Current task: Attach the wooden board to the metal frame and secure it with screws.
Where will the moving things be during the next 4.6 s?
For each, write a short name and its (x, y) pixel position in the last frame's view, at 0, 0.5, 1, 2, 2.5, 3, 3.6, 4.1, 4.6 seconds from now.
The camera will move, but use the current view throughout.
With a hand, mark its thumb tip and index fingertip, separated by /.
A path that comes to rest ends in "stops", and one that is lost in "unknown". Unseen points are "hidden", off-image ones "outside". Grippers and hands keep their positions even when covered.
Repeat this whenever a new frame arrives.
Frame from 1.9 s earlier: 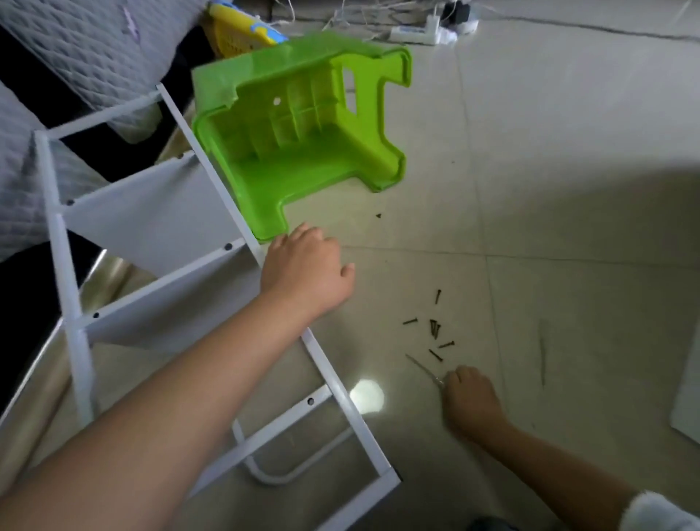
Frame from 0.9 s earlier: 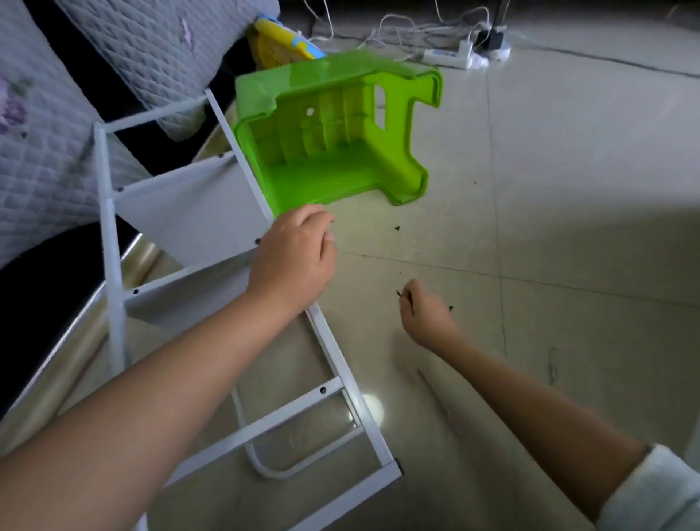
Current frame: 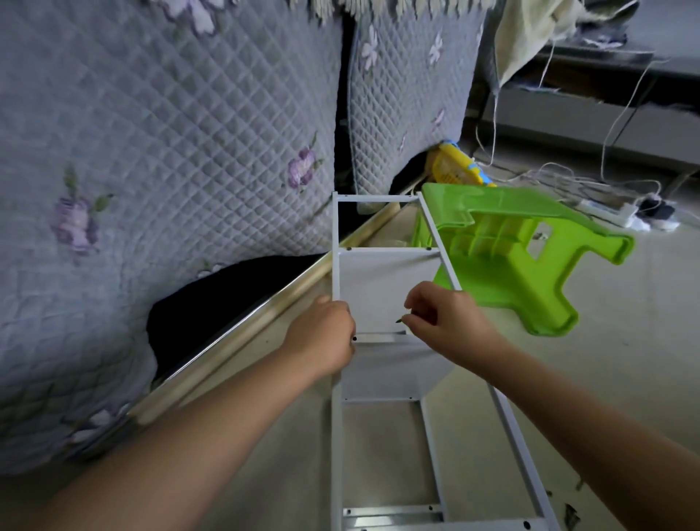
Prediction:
white metal shelf frame with boards: (399, 345) (401, 350) (395, 352) (391, 350) (407, 352) (403, 349) (416, 351) (397, 348) (398, 350)
small screwdriver with clear handle: hidden hidden hidden hidden hidden outside (568, 376) (394, 307) (377, 324)
black screw: (400, 320) (368, 332) (356, 336) hidden hidden (355, 335) stops
left hand: (352, 330)/(343, 331) (355, 330)/(354, 324) (333, 330)/(339, 315) (330, 337)/(336, 319) (414, 349)/(417, 340) (512, 389)/(490, 339) (430, 355)/(416, 330) (343, 338)/(353, 321) (336, 342)/(337, 309)
right hand: (403, 311)/(402, 307) (368, 325)/(370, 320) (358, 324)/(355, 322) (335, 333)/(333, 332) (563, 407)/(551, 399) outside (555, 368)/(566, 377) (395, 264)/(401, 289) (372, 296)/(379, 297)

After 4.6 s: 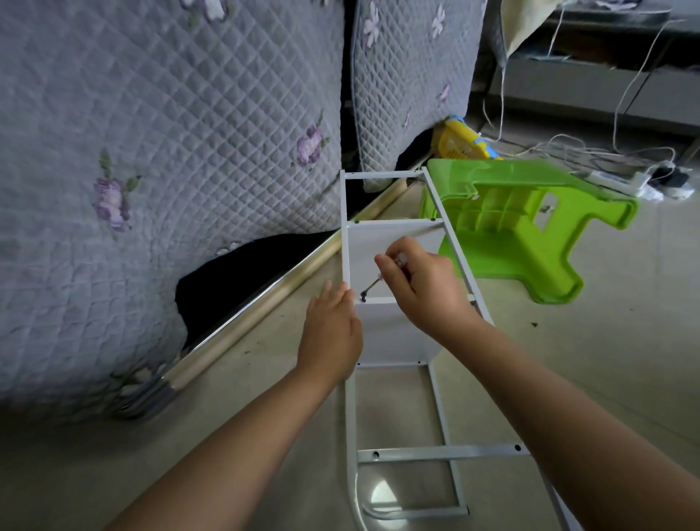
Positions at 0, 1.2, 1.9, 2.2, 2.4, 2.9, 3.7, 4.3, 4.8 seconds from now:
left hand: (348, 304)/(348, 275) (355, 328)/(348, 292) stops
right hand: (378, 254)/(385, 258) (359, 238)/(377, 257) (367, 240)/(377, 248) (357, 240)/(388, 254) (358, 223)/(401, 247) (359, 240)/(386, 247) (366, 247)/(383, 231) (371, 255)/(375, 247) (375, 259)/(385, 254)

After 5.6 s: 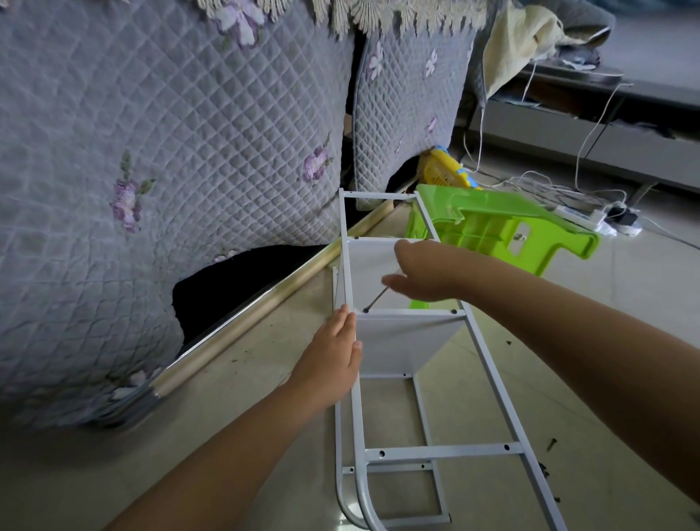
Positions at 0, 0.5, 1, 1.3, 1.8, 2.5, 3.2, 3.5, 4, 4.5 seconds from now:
right hand: (386, 265)/(397, 256) (366, 267)/(392, 270) (384, 274)/(406, 283) (387, 275)/(398, 284) (387, 280)/(397, 281) (398, 282)/(406, 279) (394, 277)/(402, 284) (391, 280)/(395, 282) (397, 285)/(401, 292) (390, 276)/(397, 280)

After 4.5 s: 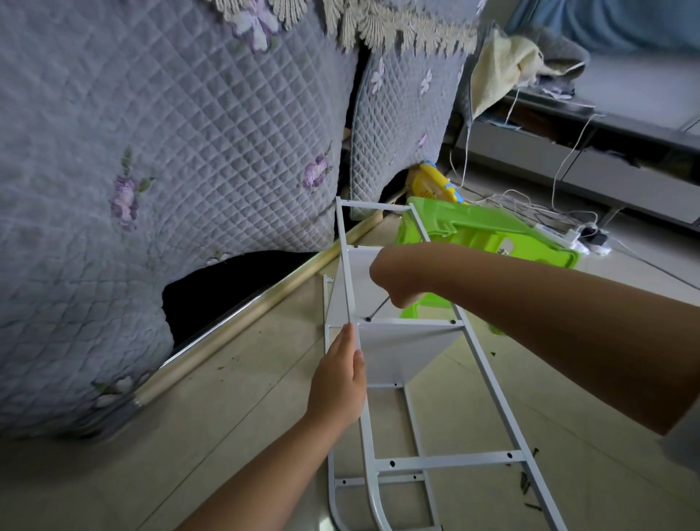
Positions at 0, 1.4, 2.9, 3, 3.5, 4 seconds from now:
white metal shelf frame with boards: (409, 330) (413, 329) (389, 332) (382, 332) (347, 342) (334, 341)
small screwdriver with clear handle: (384, 302) (545, 398) hidden hidden hidden outside
black screw: (367, 319) (406, 322) stops
left hand: (356, 343)/(349, 311) (494, 348)/(473, 353) (442, 318)/(432, 314) (435, 321)/(421, 310) (400, 333)/(392, 320) (389, 336)/(380, 325)
right hand: (392, 285)/(401, 288) (536, 401)/(530, 407) (489, 442)/(490, 449) (490, 443)/(491, 450) (441, 414)/(441, 416) (337, 482)/(349, 489)

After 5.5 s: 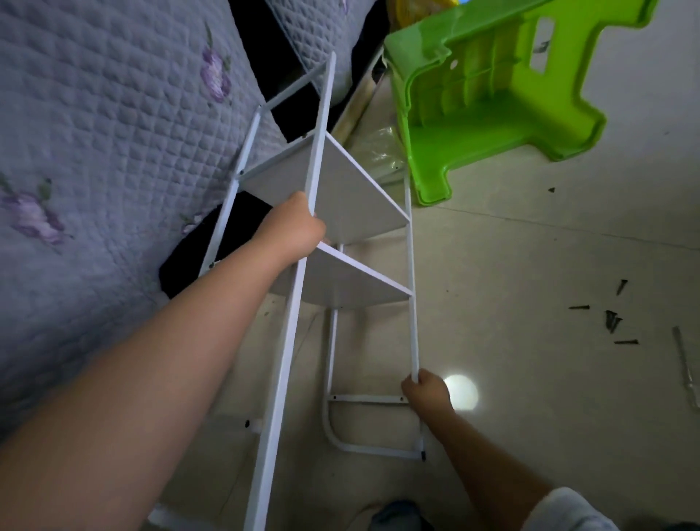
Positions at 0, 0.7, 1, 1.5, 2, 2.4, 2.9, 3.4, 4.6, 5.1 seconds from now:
white metal shelf frame with boards: (317, 274) (362, 310) (360, 320) (365, 326) (372, 345) (384, 350) (534, 286) (564, 327) (505, 296) (521, 275)
left hand: (313, 217)/(310, 214) (267, 277)/(258, 266) (267, 318)/(264, 315) (265, 329)/(257, 321) (263, 332)/(260, 338) (256, 315)/(264, 324) (371, 246)/(371, 255) (439, 291)/(434, 299) (376, 250)/(394, 267) (479, 203)/(466, 231)
right hand: (407, 380)/(408, 390) (495, 336)/(482, 373) (471, 295)/(466, 298) (444, 252)/(444, 264) (455, 274)/(465, 296) (502, 283)/(505, 305) outside outside (488, 224)/(474, 226) (520, 225)/(509, 196)

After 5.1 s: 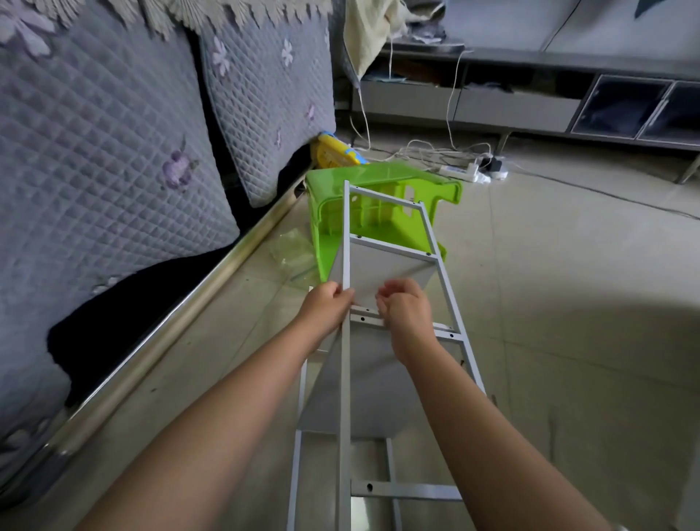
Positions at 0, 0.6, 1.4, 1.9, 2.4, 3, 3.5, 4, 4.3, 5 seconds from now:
white metal shelf frame with boards: (385, 339) (397, 336) (403, 348) (402, 352) (404, 361) (405, 374) (408, 371) (400, 373) (402, 372) (386, 352)
left hand: (359, 287)/(352, 307) (346, 288)/(346, 289) (353, 296)/(357, 308) (346, 302)/(352, 321) (342, 302)/(337, 313) (416, 339)/(390, 287) (383, 362)/(366, 355) (377, 365)/(354, 358) (368, 363)/(359, 350) (361, 342)/(345, 332)
right hand: (385, 306)/(377, 285) (448, 312)/(428, 303) (463, 326)/(448, 314) (463, 325)/(459, 325) (473, 366)/(476, 383) (478, 365)/(473, 378) (473, 355)/(472, 363) (460, 293)/(472, 296) (465, 261)/(454, 275) (430, 233)/(424, 248)

